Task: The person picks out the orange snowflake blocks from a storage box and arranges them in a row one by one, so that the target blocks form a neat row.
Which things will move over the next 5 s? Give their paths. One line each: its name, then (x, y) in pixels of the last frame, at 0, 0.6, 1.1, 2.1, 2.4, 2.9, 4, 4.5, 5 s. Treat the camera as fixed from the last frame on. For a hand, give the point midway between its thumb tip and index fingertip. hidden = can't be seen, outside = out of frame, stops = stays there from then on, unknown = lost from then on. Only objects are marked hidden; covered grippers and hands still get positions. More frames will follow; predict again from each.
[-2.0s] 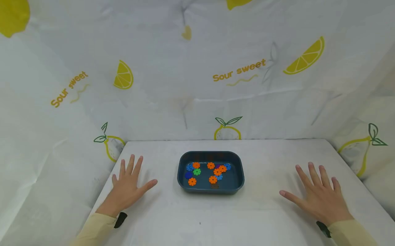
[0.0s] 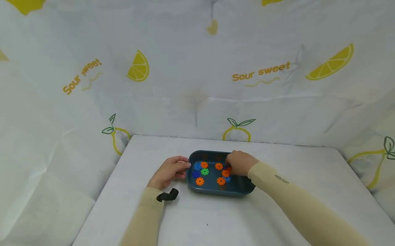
orange snowflake block: (229, 169) (228, 170) (239, 163) (265, 176) stops
right hand: (233, 172) (233, 171) (241, 167) (269, 180) (267, 180) (268, 181) (267, 181) (268, 180) (264, 169)

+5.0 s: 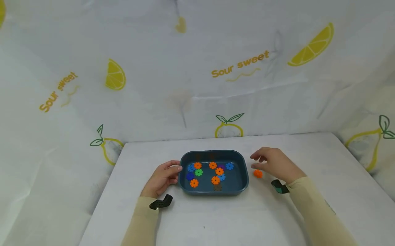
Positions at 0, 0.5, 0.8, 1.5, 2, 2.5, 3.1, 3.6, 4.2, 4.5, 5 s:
orange snowflake block: (220, 171) (220, 171) (220, 171) (217, 171) (217, 171) (216, 170) (212, 164) (247, 160) (269, 171) stops
right hand: (256, 164) (220, 163) (220, 172) (220, 172) (221, 172) (220, 172) (215, 168) (251, 163) (273, 174) stops

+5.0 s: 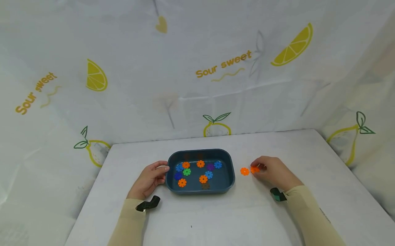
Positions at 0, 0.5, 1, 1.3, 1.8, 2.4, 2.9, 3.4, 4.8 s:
orange snowflake block: (203, 179) (203, 179) (203, 179) (203, 179) (203, 179) (203, 179) (203, 179) (203, 179) (202, 163)
right hand: (259, 172) (258, 173) (258, 172) (258, 172) (257, 169) (213, 159) (204, 177) (204, 181) (205, 166)

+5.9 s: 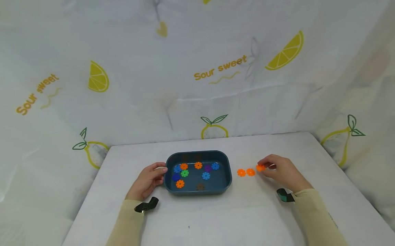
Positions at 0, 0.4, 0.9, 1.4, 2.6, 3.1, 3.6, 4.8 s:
right hand: (266, 169) (265, 172) (264, 173) (264, 173) (264, 172) (264, 172) (248, 159) (200, 168)

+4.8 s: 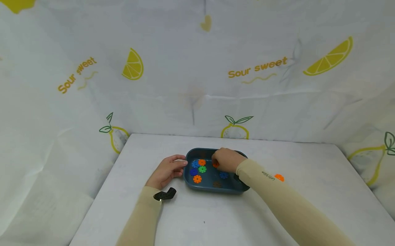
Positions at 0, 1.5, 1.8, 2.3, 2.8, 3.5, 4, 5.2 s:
orange snowflake block: (215, 164) (213, 167) (213, 167) (212, 163) (236, 158) (284, 170) (292, 174) (291, 177)
right hand: (220, 168) (218, 169) (217, 171) (216, 167) (240, 161) (289, 174) (297, 177) (295, 180)

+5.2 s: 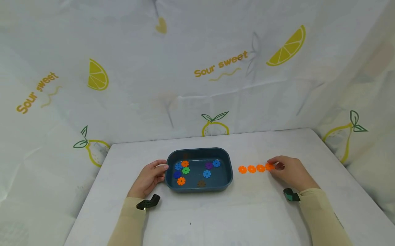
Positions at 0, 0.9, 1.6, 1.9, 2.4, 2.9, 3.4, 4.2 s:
right hand: (274, 169) (274, 169) (246, 152) (209, 150) (190, 161) (188, 166) stops

